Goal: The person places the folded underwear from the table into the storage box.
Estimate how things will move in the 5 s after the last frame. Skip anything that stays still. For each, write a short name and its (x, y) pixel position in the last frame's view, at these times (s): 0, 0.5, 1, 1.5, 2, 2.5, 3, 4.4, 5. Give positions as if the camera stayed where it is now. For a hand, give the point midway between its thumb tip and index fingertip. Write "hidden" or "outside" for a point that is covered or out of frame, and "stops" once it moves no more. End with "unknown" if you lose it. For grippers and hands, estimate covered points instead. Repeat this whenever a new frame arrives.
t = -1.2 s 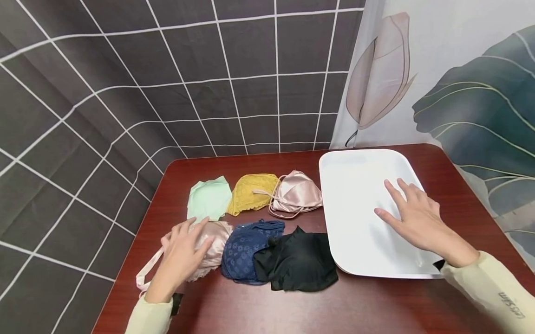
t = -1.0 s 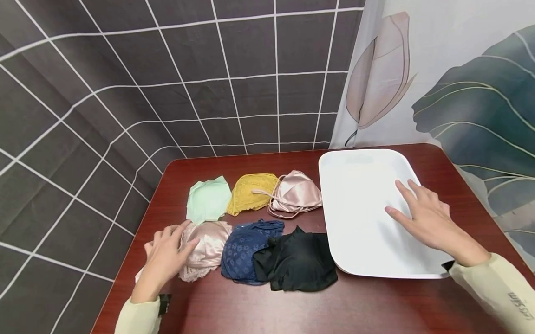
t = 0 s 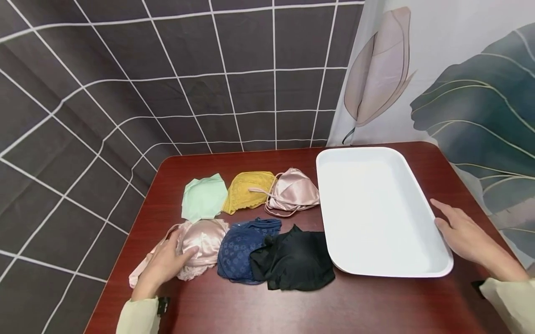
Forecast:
pink satin bra with lace trim: (203, 244) (204, 241) (202, 238) (188, 231) (202, 211) (236, 196) (293, 184) (404, 213) (350, 231)
left hand: (192, 239) (195, 238) (191, 233) (174, 231) (187, 215) (218, 198) (271, 187) (388, 216) (353, 222)

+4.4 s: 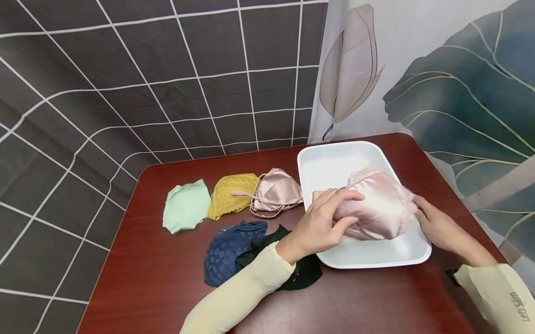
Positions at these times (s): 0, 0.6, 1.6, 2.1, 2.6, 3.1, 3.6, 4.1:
pink satin bra with lace trim: (378, 205) (332, 226) (361, 233) (359, 233) (354, 236) stops
left hand: (364, 209) (335, 217) (348, 231) (342, 223) (311, 226) (271, 225) (228, 241) (230, 253)

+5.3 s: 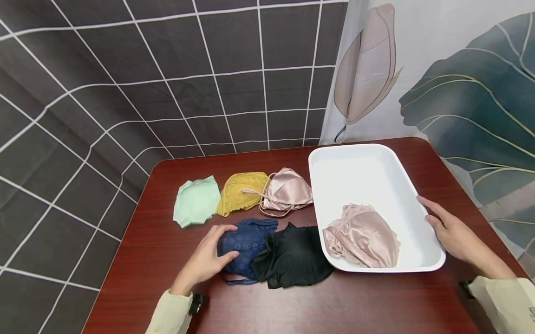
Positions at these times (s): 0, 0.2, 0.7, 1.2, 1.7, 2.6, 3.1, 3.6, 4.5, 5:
navy blue lace bra: (243, 247) (240, 244) (232, 230) (236, 219) (256, 195) (362, 194) (374, 217) (371, 230) (366, 234) (364, 234)
left hand: (240, 243) (235, 240) (225, 232) (229, 223) (251, 198) (348, 208) (373, 220) (373, 224) (352, 218) (317, 227)

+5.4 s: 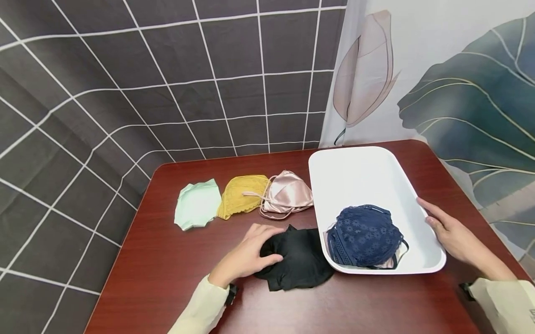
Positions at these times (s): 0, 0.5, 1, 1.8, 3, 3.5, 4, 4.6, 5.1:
black bra: (298, 259) (298, 258) (302, 257) (306, 257) (271, 225) (287, 220) (302, 220) (354, 221) (372, 239)
left hand: (287, 245) (286, 253) (297, 250) (300, 248) (259, 224) (275, 220) (289, 220) (345, 217) (370, 229)

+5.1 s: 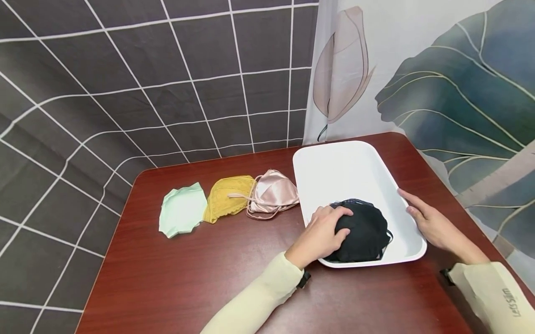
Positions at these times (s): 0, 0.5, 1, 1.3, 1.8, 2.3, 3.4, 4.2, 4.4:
left hand: (355, 223) (343, 218) (300, 225) (267, 224) (221, 220) (197, 213) (176, 207) (174, 204) (169, 202)

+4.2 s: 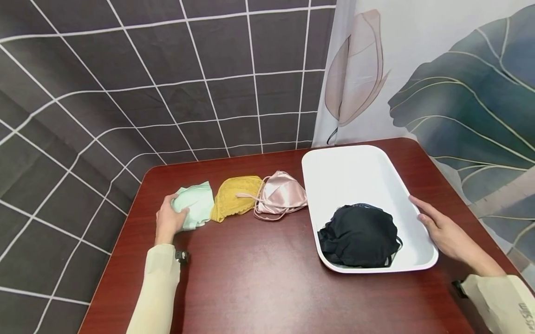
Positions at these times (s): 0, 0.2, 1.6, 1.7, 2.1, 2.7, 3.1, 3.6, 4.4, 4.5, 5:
mint green underwear: (194, 203) (189, 203) (222, 171) (229, 169) (258, 164) (306, 142) (342, 134) (348, 177) (335, 192) (337, 191) (346, 188)
left hand: (182, 202) (177, 199) (208, 163) (215, 161) (245, 154) (293, 137) (327, 131) (342, 164) (328, 187) (328, 188) (334, 186)

